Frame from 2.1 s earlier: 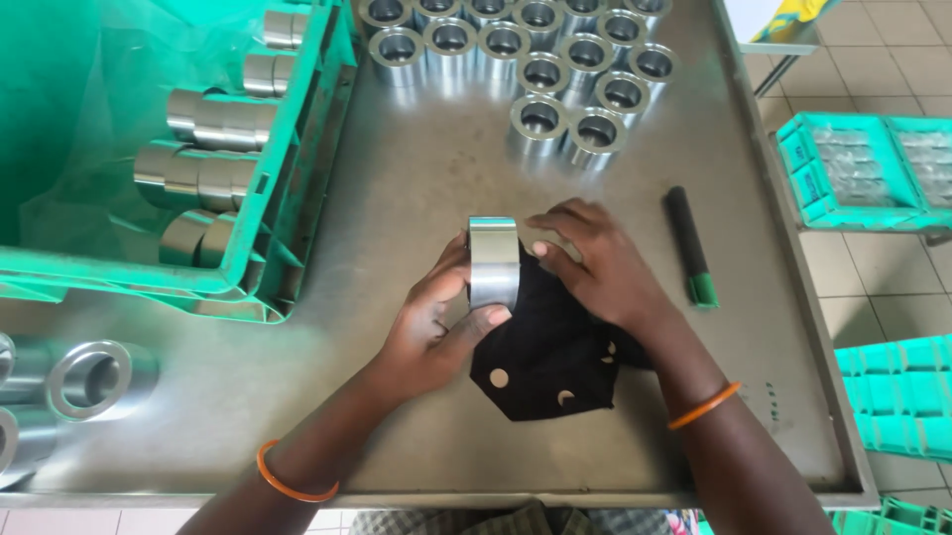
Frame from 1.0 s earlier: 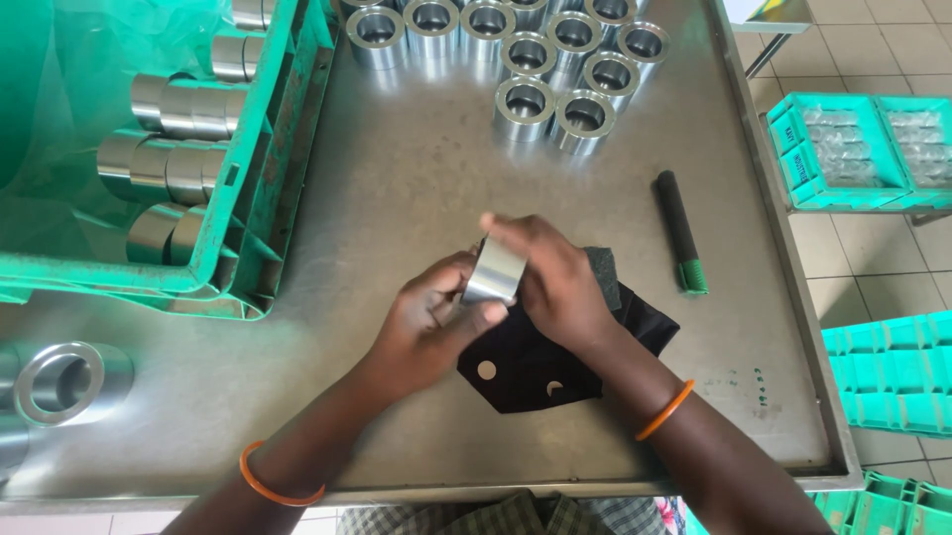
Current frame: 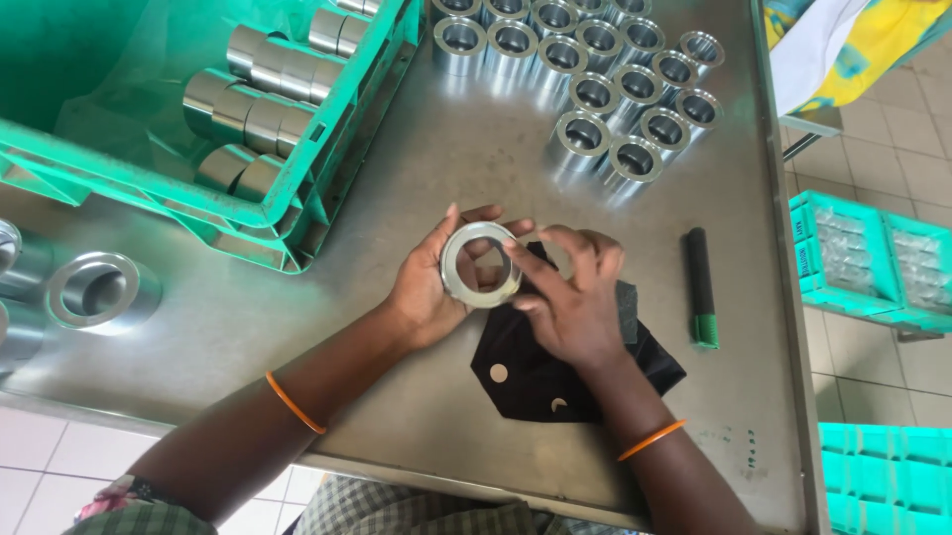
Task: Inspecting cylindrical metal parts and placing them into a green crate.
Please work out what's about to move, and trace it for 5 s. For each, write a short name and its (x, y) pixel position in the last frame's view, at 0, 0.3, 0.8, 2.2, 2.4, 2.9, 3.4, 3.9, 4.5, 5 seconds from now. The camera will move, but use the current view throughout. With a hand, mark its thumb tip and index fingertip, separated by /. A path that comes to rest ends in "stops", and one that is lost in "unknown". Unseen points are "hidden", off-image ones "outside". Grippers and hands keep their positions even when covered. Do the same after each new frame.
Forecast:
shiny steel ring: (482, 265) (458, 271) (463, 239) (414, 207) stops
shiny steel ring: (631, 166) (631, 166) (631, 166) (556, 264) (562, 264) (537, 264) (491, 245) (487, 274) (485, 273) (416, 259)
shiny steel ring: (579, 141) (579, 141) (579, 141) (579, 141) (579, 141) (579, 141) (579, 141) (579, 141) (579, 141) (575, 203)
left hand: (446, 206)/(498, 214) (444, 214)/(486, 186) (496, 255)/(448, 161) (553, 314)/(558, 285) (559, 318)/(559, 281) (539, 297)/(544, 275) (447, 205)/(510, 213) (470, 216)/(529, 212) (512, 289)/(503, 215) (481, 269)/(479, 232)
right hand: (504, 299)/(504, 252) (457, 358)/(448, 310) (632, 216)/(654, 180) (561, 265)/(550, 226) (549, 271)/(542, 231) (556, 266)/(538, 222) (503, 283)/(522, 225) (499, 296)/(495, 248) (584, 215)/(593, 192) (567, 219)/(587, 204)

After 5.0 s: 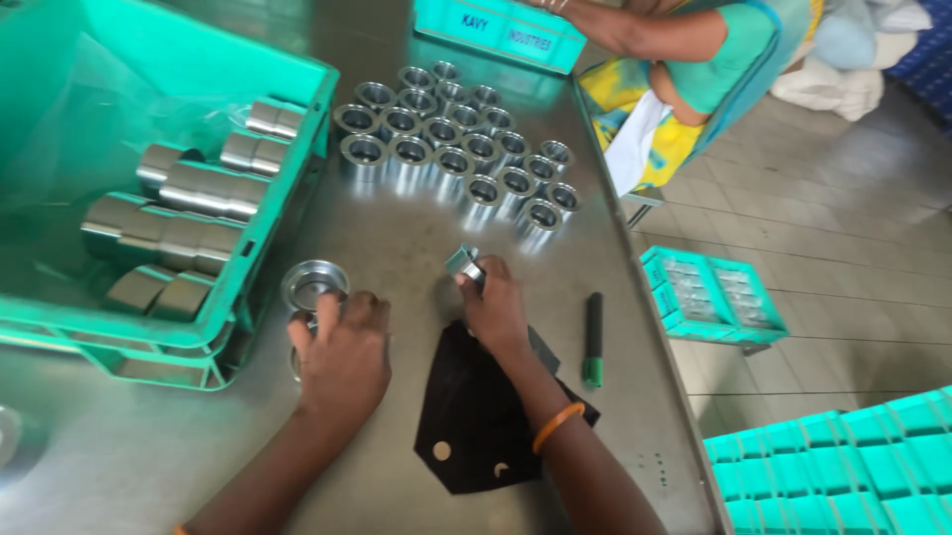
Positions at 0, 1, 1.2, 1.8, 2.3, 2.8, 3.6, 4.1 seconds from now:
shiny steel ring: (466, 267) (457, 333) (458, 335) (453, 339) (454, 340) (461, 350) (493, 391) (490, 395)
dark grey abrasive pad: (541, 351) (541, 351) (541, 351) (541, 351) (541, 351) (533, 354) (520, 359) hidden
left hand: (388, 342)/(381, 307) (460, 383)/(460, 357) (463, 385)/(463, 357) (461, 386)/(460, 356) (459, 394)/(458, 357) (470, 402)/(466, 364) (513, 425)/(497, 399) (504, 426)/(495, 404)
right hand: (462, 282)/(477, 266) (455, 346)/(445, 309) (459, 339)/(448, 301) (449, 338)/(444, 304) (444, 348)/(438, 309) (503, 322)/(475, 302) (545, 278)/(497, 309) (471, 329)/(426, 341)

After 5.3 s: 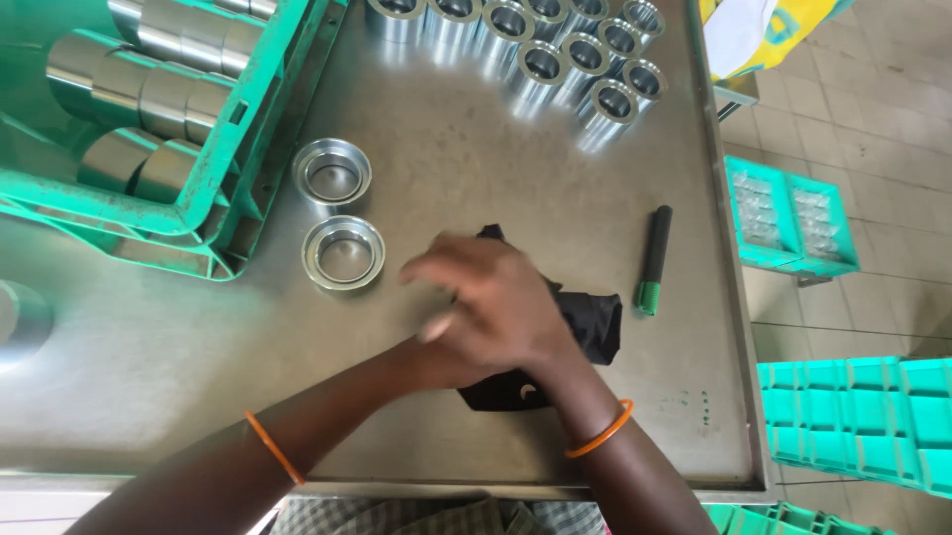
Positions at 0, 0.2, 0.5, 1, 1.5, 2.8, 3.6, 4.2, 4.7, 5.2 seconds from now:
shiny steel ring: (332, 175) (332, 175) (332, 175) (332, 175) (332, 175) (332, 175) (332, 175) (336, 183) outside outside
shiny steel ring: (515, 320) (512, 319) (519, 288) (517, 265) (528, 260) (432, 256) (383, 237) (364, 169) outside outside
left hand: (513, 354)/(527, 317) (511, 354)/(522, 305) (510, 328)/(518, 286) (505, 317)/(518, 285) (514, 312)/(516, 277) (377, 189)/(447, 194) (410, 229)/(391, 177) (351, 203)/(358, 133) outside outside
right hand: (444, 297)/(426, 255) (503, 220)/(476, 227) (522, 209)/(522, 197) (504, 264)/(489, 235) (519, 258)/(509, 212) (452, 309)/(448, 255) (464, 325)/(456, 298) (450, 321)/(443, 296) (447, 328)/(443, 291) (457, 334)/(452, 295)

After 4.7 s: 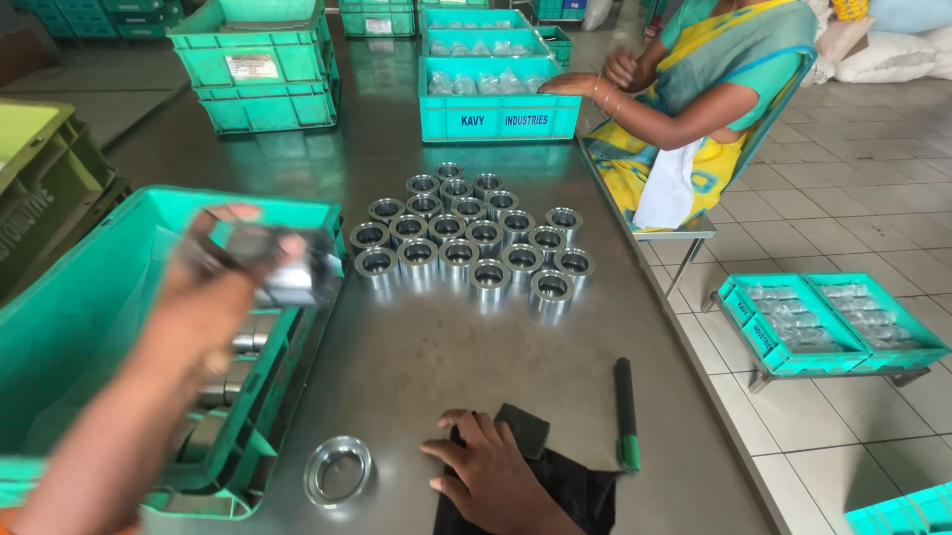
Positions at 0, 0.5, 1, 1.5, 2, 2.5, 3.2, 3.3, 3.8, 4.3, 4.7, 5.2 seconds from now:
shiny steel ring: (305, 270) (245, 247) (268, 290) (246, 299) stops
shiny steel ring: (265, 260) (220, 243) (244, 289) (228, 299) stops
shiny steel ring: (376, 269) (376, 269) (376, 269) (387, 278) (400, 300) (450, 417) (456, 433) (456, 436) (455, 439) (450, 442) (480, 494) (486, 489)
dark grey abrasive pad: (522, 429) (522, 429) (522, 429) (522, 429) (522, 429) (522, 429) (522, 429) (522, 429) (522, 429) (512, 430) (505, 431) (496, 432)
left hand: (297, 247)/(255, 218) (260, 229)/(220, 209) (285, 263)/(263, 270) (393, 257)/(392, 245) (405, 313)/(395, 298) (457, 464)/(451, 436) (462, 490)/(457, 455) (461, 491)/(456, 458) (461, 492)/(458, 458) (459, 493)/(457, 462) (489, 521)/(492, 505) (505, 522)/(501, 496)
right hand: (436, 488)/(428, 453) (461, 496)/(451, 457) (457, 500)/(447, 458) (449, 490)/(442, 458) (432, 476)/(425, 456) (478, 416)/(465, 387) (476, 440)/(453, 392) (469, 456)/(449, 408) (473, 446)/(453, 396) (503, 421)/(475, 396) (486, 419)/(492, 408) (516, 373)/(499, 403)

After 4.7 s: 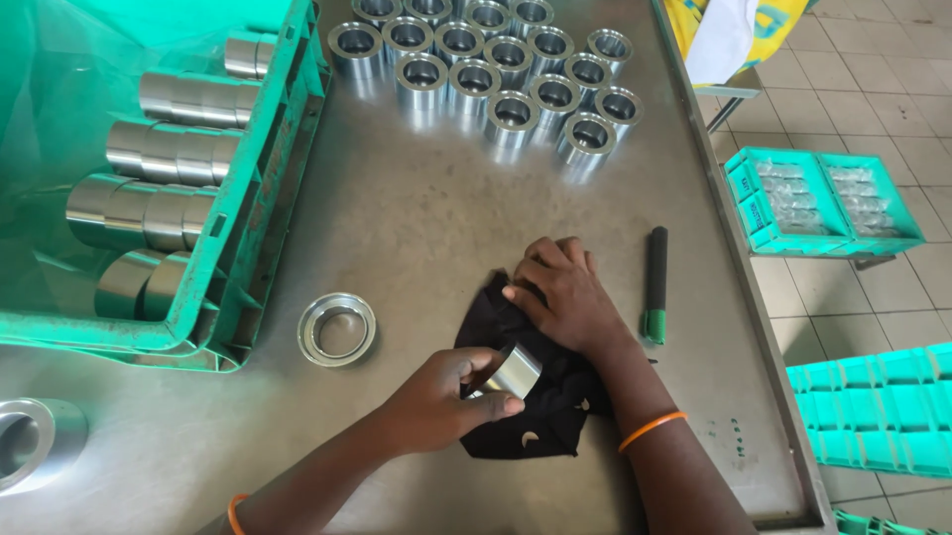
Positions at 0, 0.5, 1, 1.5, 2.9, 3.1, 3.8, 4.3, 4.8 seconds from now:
shiny steel ring: (509, 377) (515, 372) (510, 376) (515, 370) (512, 367) (515, 362) hidden hidden (507, 318)
dark grey abrasive pad: (542, 311) (528, 313) (485, 328) hidden hidden hidden hidden hidden hidden
left hand: (519, 406)/(517, 386) (534, 407)/(526, 378) (522, 407)/(528, 375) (528, 399)/(531, 379) (527, 400)/(536, 372) (524, 400)/(535, 374) (513, 395)/(520, 354) (520, 392)/(523, 352) (512, 368)/(520, 331)
right hand: (510, 295)/(516, 283) (561, 250)/(527, 279) (473, 293)/(455, 339) (459, 320)/(459, 339) (467, 323)/(464, 335) (491, 291)/(480, 314) (441, 354)/(456, 345) (434, 356)/(450, 340) (508, 267)/(509, 250)

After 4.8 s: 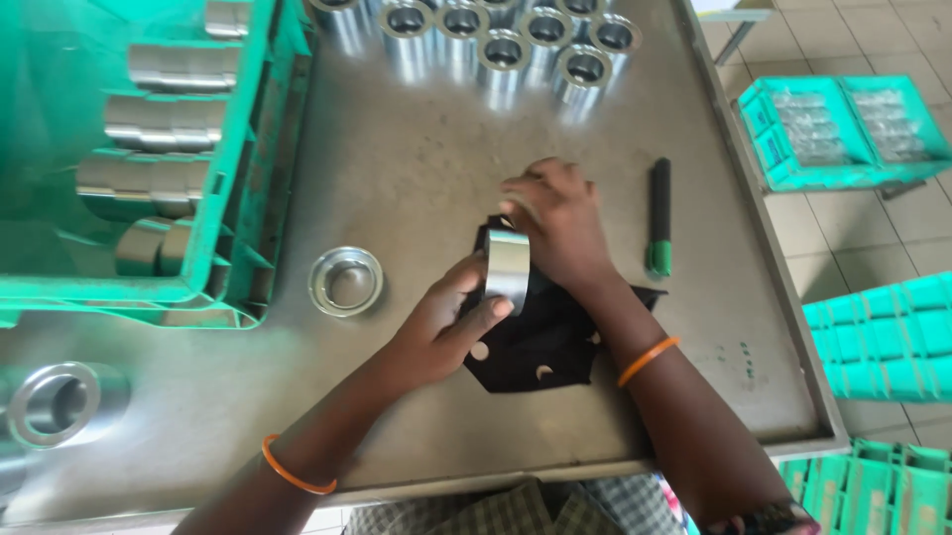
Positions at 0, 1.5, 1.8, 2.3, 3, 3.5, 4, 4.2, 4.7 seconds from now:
shiny steel ring: (345, 281) (345, 281) (345, 281) (345, 281) (345, 281) (345, 281) (329, 291) (361, 298) (268, 202)
shiny steel ring: (506, 270) (484, 259) (437, 233) (411, 260) (361, 273) (321, 262) (318, 268) (334, 275) (212, 188)
left hand: (506, 310)/(513, 277) (486, 297)/(489, 271) (389, 213)/(432, 222) (350, 213)/(433, 201) (395, 281)/(371, 249) (357, 288)/(353, 227) (373, 300)/(366, 222) (383, 300)/(363, 235) (211, 173)/(140, 98)
right hand: (500, 217)/(501, 200) (492, 252)/(463, 213) (469, 247)/(458, 214) (450, 301)/(435, 274) (427, 326)/(423, 300) (437, 312)/(429, 282) (437, 310)/(426, 282) (438, 306)/(429, 277) (444, 320)/(433, 286)

